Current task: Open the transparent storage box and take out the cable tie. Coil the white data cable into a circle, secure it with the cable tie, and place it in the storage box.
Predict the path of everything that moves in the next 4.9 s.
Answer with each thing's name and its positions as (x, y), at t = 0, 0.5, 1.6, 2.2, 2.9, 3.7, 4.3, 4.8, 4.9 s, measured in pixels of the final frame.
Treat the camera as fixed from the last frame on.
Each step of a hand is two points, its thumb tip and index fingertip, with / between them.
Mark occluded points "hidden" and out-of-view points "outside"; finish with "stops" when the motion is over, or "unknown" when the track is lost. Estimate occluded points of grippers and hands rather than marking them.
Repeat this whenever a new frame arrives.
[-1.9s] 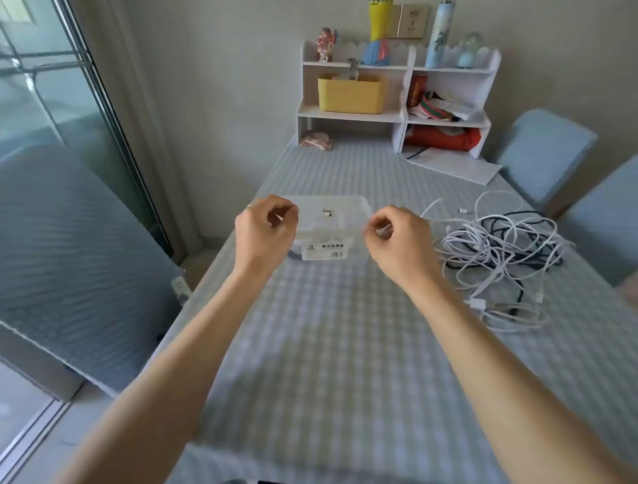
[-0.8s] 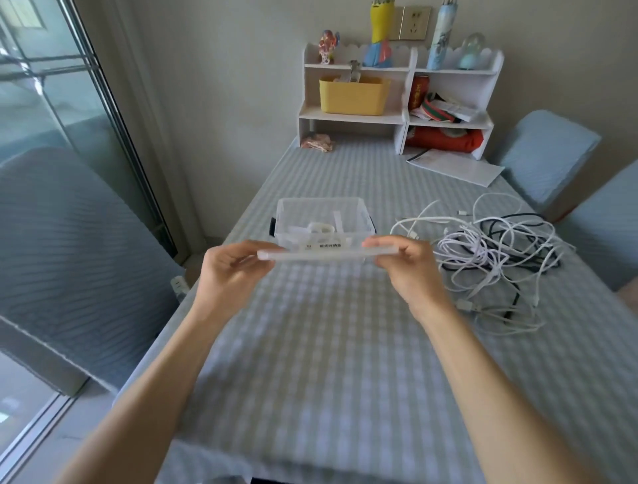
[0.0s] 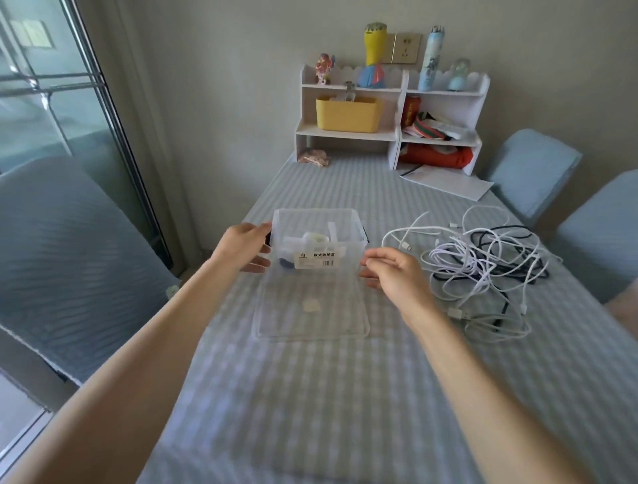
transparent box lid: (311, 305) (311, 305) (311, 305) (311, 305) (311, 305) (307, 298) (311, 288) stops
transparent storage box: (317, 240) (302, 235) (304, 233) (307, 229) stops
white data cable: (391, 236) (391, 236) (391, 236) (391, 236) (391, 236) (391, 236) (391, 236) (470, 273) (466, 272)
bunch of white cable ties: (319, 240) (316, 243) (325, 301) (325, 301) (325, 301) (326, 292) (314, 275) stops
black cable tie: (287, 263) (283, 264) (295, 300) (295, 300) (295, 300) (297, 298) (293, 292) stops
single white cable tie: hidden (294, 235) (309, 349) (309, 349) (306, 346) (303, 317) (303, 311) (303, 306) (303, 306)
left hand: (271, 225)/(271, 239) (259, 247)/(254, 231) (254, 253)/(242, 236) (257, 230)/(249, 228) (299, 323)/(298, 325) (292, 333)/(277, 267) (348, 279)/(351, 272) (441, 287)/(434, 249) (437, 285)/(428, 246)
right hand: (368, 262)/(364, 256) (351, 246)/(353, 252) (360, 262)/(362, 256) (355, 271)/(350, 270) (352, 282)/(339, 283) (326, 324)/(343, 268) (402, 301)/(398, 294) (458, 321)/(454, 307) (464, 314)/(458, 303)

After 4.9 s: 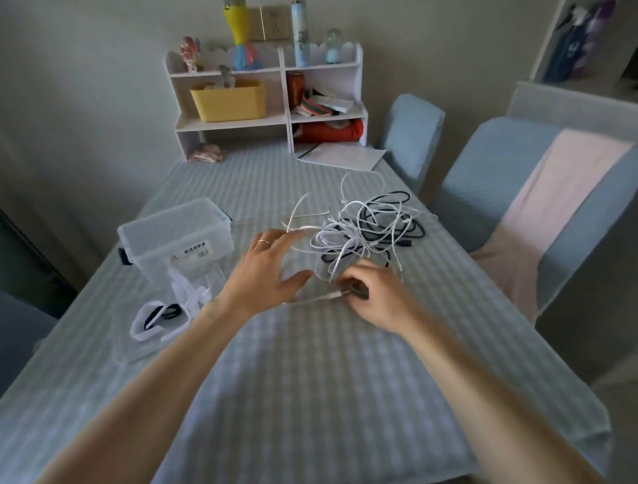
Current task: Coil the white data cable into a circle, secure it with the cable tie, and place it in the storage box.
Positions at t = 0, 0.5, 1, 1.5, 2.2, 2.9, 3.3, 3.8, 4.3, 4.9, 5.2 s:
white data cable: (303, 265) (290, 252) (274, 260) (265, 274) (276, 290) (264, 302) (278, 301) (266, 293) (249, 285) (276, 290) (272, 289)
left hand: (310, 274)/(302, 235) (305, 247)/(292, 222) (306, 291)/(300, 290) (299, 304)/(295, 318) (262, 261)/(265, 245) (255, 274)/(249, 266) (246, 276)/(256, 284) (267, 271)/(273, 283) (242, 256)/(251, 271) (255, 274)/(254, 258) (267, 277)/(267, 258)
right hand: (346, 294)/(339, 284) (339, 252)/(332, 248) (336, 289)/(338, 285) (349, 257)/(334, 266) (362, 261)/(346, 261) (287, 269)/(278, 269) (291, 275)/(303, 287) (282, 272)/(284, 277) (282, 259)/(282, 265) (309, 250)/(300, 261) (312, 257)/(299, 263)

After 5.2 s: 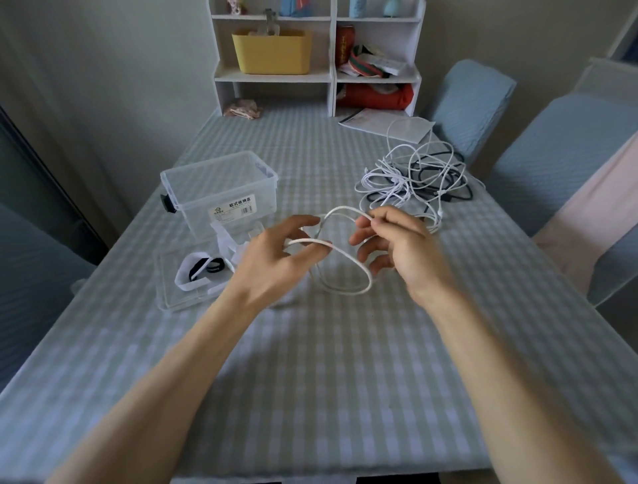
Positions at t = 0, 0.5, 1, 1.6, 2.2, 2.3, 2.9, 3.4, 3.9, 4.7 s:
white data cable: (341, 251) (337, 265) (341, 265) (335, 255) (327, 248) (320, 240) (324, 237) (332, 248) (332, 254) (340, 250)
left hand: (329, 238)/(324, 220) (309, 243)/(305, 270) (314, 248)/(320, 254) (329, 218)/(346, 239) (313, 214)/(297, 221) (297, 207)/(280, 216) (296, 219)/(291, 222) (313, 214)/(313, 224) (327, 204)/(321, 229) (330, 209)/(342, 224)
right hand: (372, 224)/(360, 228) (367, 234)/(342, 235) (330, 244)/(340, 253) (347, 218)/(350, 237) (346, 239)/(328, 229) (348, 244)/(327, 229) (346, 225)/(328, 223) (345, 233)/(331, 235) (336, 236)/(326, 256) (339, 208)/(333, 228)

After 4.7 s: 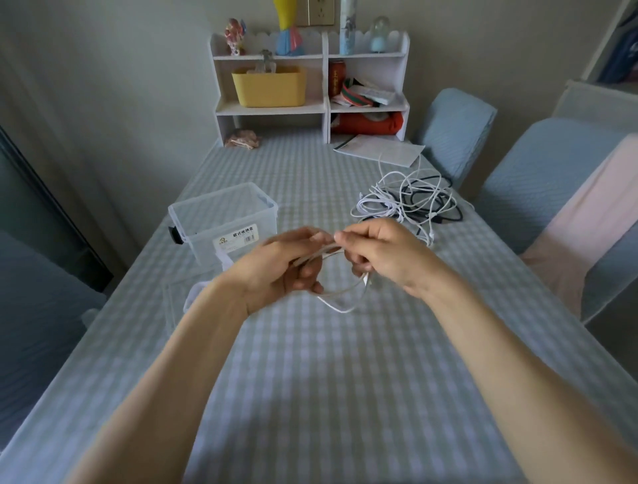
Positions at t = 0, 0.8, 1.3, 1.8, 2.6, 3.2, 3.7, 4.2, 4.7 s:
white data cable: (337, 274) (326, 259) (317, 263) (310, 266) (313, 283) (297, 253) (297, 241) (307, 265) (317, 277)
left hand: (325, 238)/(338, 251) (310, 214)/(300, 244) (295, 213)/(291, 251) (298, 214)/(299, 249) (320, 233)/(304, 270) (271, 221)/(255, 244) (267, 221)/(271, 245) (286, 215)/(296, 244) (316, 227)/(313, 250)
right hand: (334, 236)/(329, 255) (328, 229)/(314, 239) (330, 246)/(309, 257) (325, 247)/(318, 264) (322, 248)/(322, 273) (328, 258)/(314, 256) (317, 248)/(303, 239) (325, 245)/(315, 258) (320, 246)/(312, 273)

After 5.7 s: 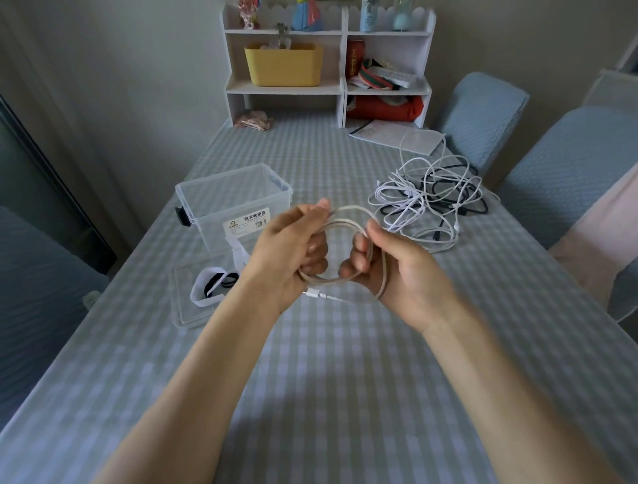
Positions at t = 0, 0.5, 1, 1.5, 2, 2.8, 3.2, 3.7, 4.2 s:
white data cable: (342, 252) (355, 261) (344, 252) (355, 261) (331, 251) (297, 237) (309, 230) (341, 220) (333, 260)
left hand: (329, 205)/(322, 225) (354, 235)/(355, 243) (326, 217)/(332, 232) (349, 209)/(361, 248) (307, 215)/(295, 220) (267, 222)/(251, 235) (275, 223)/(279, 220) (319, 219)/(330, 216) (322, 229)/(313, 237)
right hand: (362, 223)/(360, 252) (365, 220)/(360, 253) (365, 218)/(335, 247) (369, 231)/(370, 254) (358, 227)/(332, 238) (320, 267)/(319, 265) (335, 243)/(322, 242) (377, 215)/(344, 227) (350, 231)/(348, 265)

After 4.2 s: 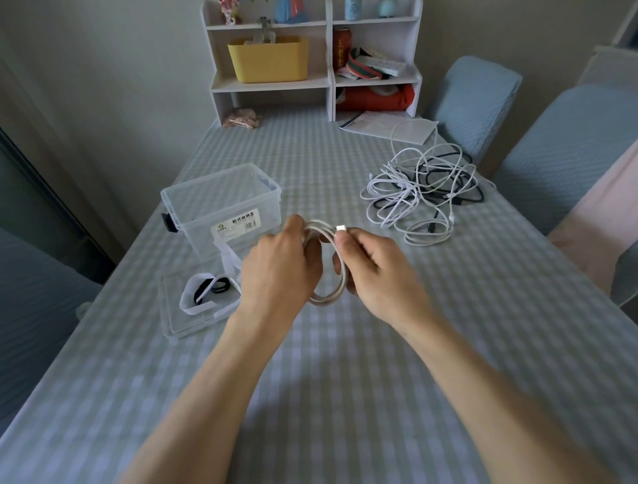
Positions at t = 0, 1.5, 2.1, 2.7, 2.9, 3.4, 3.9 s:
white data cable: (323, 261) (340, 286) (315, 288) (329, 300) (336, 298) (323, 307) (311, 331)
left hand: (310, 230)/(302, 238) (313, 272)/(320, 260) (302, 267)/(286, 273) (317, 278)/(298, 285) (319, 280)/(303, 289) (324, 287)/(316, 318) (310, 305)/(285, 322)
right hand: (338, 230)/(338, 266) (338, 265)/(345, 268) (329, 272)/(331, 276) (346, 286)/(351, 290) (346, 284)/(353, 291) (347, 337)/(329, 269) (327, 329)/(331, 317)

